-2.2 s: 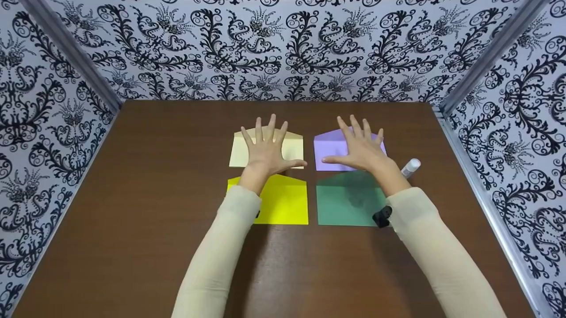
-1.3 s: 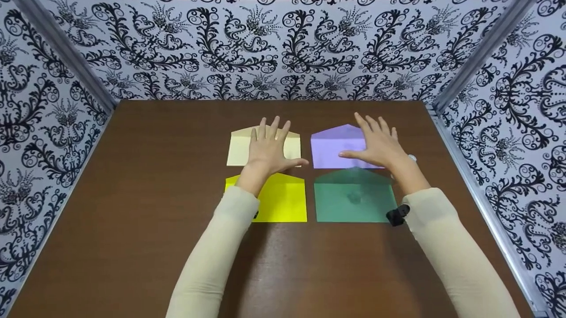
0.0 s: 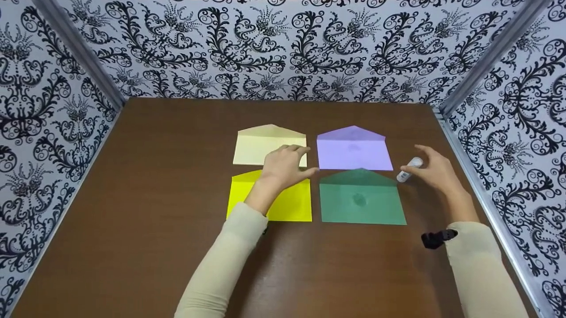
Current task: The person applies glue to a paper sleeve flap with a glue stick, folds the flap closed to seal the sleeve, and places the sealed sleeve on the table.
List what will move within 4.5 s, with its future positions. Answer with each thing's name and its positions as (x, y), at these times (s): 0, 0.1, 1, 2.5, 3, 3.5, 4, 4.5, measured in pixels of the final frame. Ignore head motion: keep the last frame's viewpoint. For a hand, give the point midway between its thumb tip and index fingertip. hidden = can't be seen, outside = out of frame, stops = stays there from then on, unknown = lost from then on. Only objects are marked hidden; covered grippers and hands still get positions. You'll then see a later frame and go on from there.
white glue stick: (407, 172) (407, 172) (407, 172) (403, 155) (384, 151) (354, 161) (327, 176) (321, 186)
small translucent glue stick cap: (416, 163) (416, 163) (416, 163) (408, 146) (387, 138) (347, 146) (314, 167) (306, 181)
left hand: (315, 162) (316, 164) (318, 171) (313, 171) (313, 169) (316, 164) (314, 166) (312, 182)
right hand: (411, 159) (411, 161) (411, 172) (403, 157) (382, 154) (351, 164) (325, 183) (318, 192)

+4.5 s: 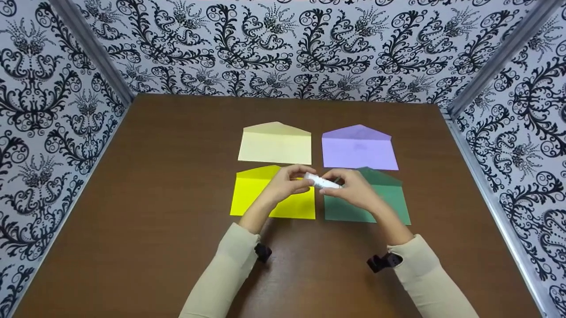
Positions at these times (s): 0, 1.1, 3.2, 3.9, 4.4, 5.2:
white glue stick: (325, 184) (319, 189) hidden (364, 174) (359, 178) (357, 181)
small translucent glue stick cap: (310, 178) (301, 187) hidden (228, 159) (219, 164) (217, 172)
left hand: (316, 180) (306, 189) unknown

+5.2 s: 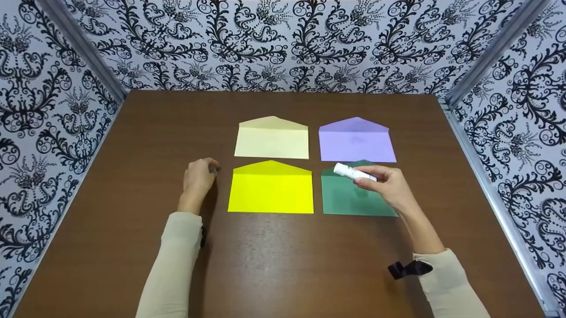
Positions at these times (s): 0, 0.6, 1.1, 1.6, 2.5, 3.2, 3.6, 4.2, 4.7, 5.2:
white glue stick: (355, 174) (348, 172) (338, 169) (325, 167) (307, 168) (301, 167) stops
left hand: (217, 171) (225, 163) (252, 160) (280, 166) (302, 168) (296, 165) stops
right hand: (357, 179) (350, 177) (340, 173) (328, 170) (309, 171) (312, 173) stops

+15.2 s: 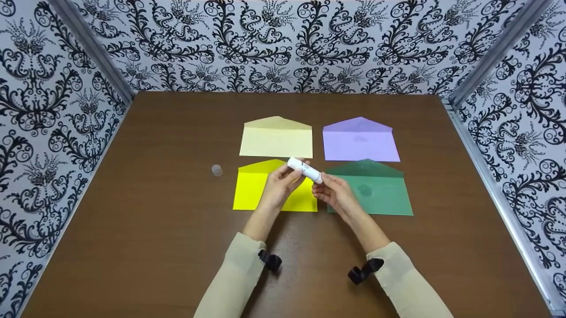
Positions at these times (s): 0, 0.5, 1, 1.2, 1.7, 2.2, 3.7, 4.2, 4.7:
white glue stick: (306, 170) (307, 171) (306, 170) (306, 170) (306, 170) (306, 171) (316, 156) (316, 152) (314, 151)
left hand: (304, 167) (305, 168) (304, 168) (305, 168) (304, 168) (305, 168) (279, 139) (267, 134) (262, 147)
right hand: (319, 179) (320, 180) (319, 180) (319, 180) (320, 180) (321, 179) (327, 161) (328, 157) (326, 156)

